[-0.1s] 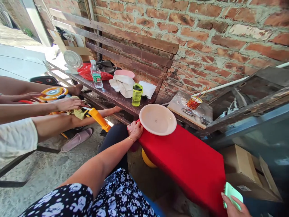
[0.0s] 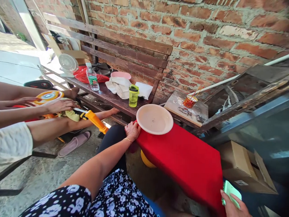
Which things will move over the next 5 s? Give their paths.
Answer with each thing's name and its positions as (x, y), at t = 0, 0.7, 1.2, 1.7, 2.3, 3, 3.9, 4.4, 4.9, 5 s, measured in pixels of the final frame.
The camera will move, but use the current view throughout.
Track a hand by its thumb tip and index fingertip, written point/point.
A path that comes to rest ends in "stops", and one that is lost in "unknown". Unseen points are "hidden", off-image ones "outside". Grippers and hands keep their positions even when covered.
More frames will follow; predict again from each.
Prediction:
light green scrub brush: (232, 194) (203, 174) (210, 177) (199, 173) (179, 154) (227, 182) (211, 170) (172, 147) (224, 177) (213, 167)
right hand: (222, 190)/(225, 190) (198, 175)/(200, 173) (203, 178)/(206, 177) (194, 176)/(197, 173) (175, 159)/(176, 155) (219, 178)/(223, 181) (204, 170)/(208, 171) (169, 152)/(171, 149) (216, 173)/(221, 178) (208, 167)/(211, 170)

